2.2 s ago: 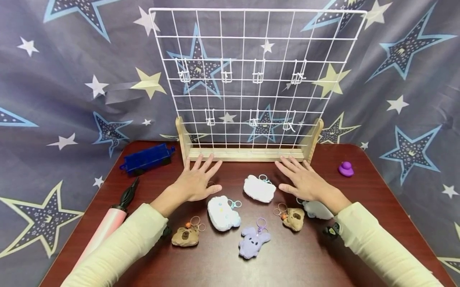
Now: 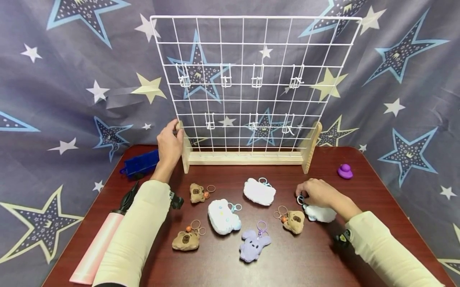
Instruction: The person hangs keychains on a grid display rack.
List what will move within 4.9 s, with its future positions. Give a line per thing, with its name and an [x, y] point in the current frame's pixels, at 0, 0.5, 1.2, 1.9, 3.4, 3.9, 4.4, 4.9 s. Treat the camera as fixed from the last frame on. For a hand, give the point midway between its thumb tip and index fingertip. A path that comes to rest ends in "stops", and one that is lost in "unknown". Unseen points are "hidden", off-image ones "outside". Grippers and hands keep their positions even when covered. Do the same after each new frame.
white plush keychain: [320, 213] [320, 213] [311, 201] [304, 177] [294, 120] [292, 117] stops
right hand: [296, 198] [298, 197] [296, 179] [302, 152] [299, 87] [297, 88] [301, 101] [301, 123]

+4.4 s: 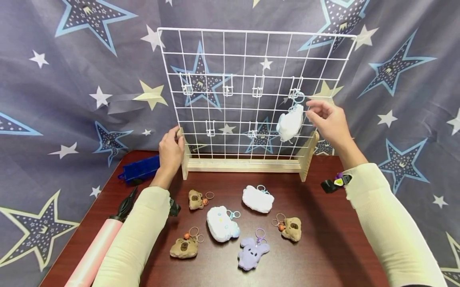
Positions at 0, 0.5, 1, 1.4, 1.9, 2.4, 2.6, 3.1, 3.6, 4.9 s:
brown capybara plush keychain: [291, 229] [291, 229] [291, 229] [291, 229] [291, 229] [291, 229] [291, 229] [292, 229] [291, 228] [278, 170]
right hand: [300, 110] [299, 131] [290, 158] [282, 181] [277, 205] [276, 214] [276, 215] [278, 215] [278, 210] [276, 152]

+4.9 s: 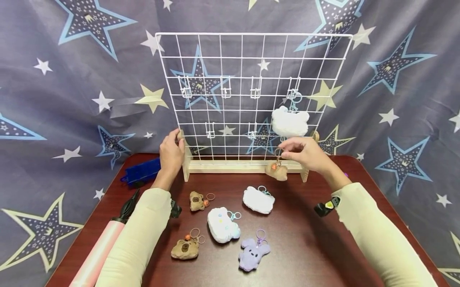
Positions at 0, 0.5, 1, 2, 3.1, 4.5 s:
brown capybara plush keychain: [277, 171] [270, 151] [263, 134] [256, 117] stops
right hand: [275, 152] [268, 130] [261, 110] [254, 95] [254, 132] [258, 180]

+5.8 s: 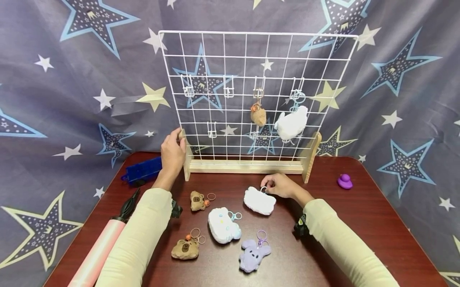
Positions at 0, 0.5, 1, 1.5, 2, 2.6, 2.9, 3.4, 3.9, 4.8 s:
white plush keychain: [259, 201] [260, 201] [258, 201] [258, 185] [255, 178] [246, 162] [241, 152] [232, 134] [231, 123] [230, 124]
right hand: [260, 189] [259, 185] [259, 179] [257, 171] [255, 160] [247, 139] [242, 127] [233, 108] [228, 95] [230, 106]

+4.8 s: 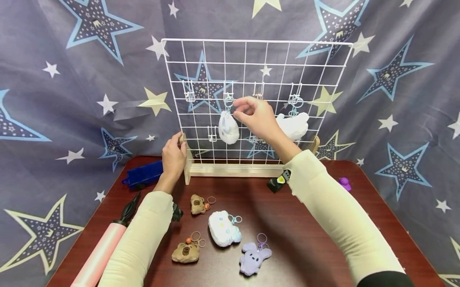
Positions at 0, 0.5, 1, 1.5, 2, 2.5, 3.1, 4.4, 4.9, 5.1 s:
white and blue cat plush keychain: [224, 229] [224, 229] [224, 229] [224, 229] [224, 229] [224, 229] [225, 227] [227, 198] [221, 169] [212, 165]
right hand: [230, 110] [236, 129] [237, 155] [237, 178] [236, 203] [234, 216] [237, 216] [227, 186] [220, 156] [218, 146]

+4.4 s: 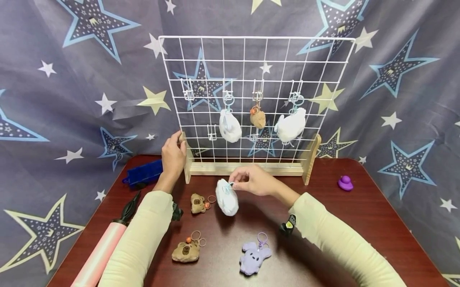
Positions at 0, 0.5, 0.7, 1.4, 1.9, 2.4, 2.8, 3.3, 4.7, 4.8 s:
white and blue cat plush keychain: [226, 198] [221, 169] [211, 165] [198, 139] [183, 125] [180, 120] [184, 121] [182, 120] [191, 123] [191, 123]
right hand: [227, 186] [220, 156] [217, 145] [197, 118] [186, 102] [184, 97] [183, 97] [183, 96] [222, 109] [232, 110]

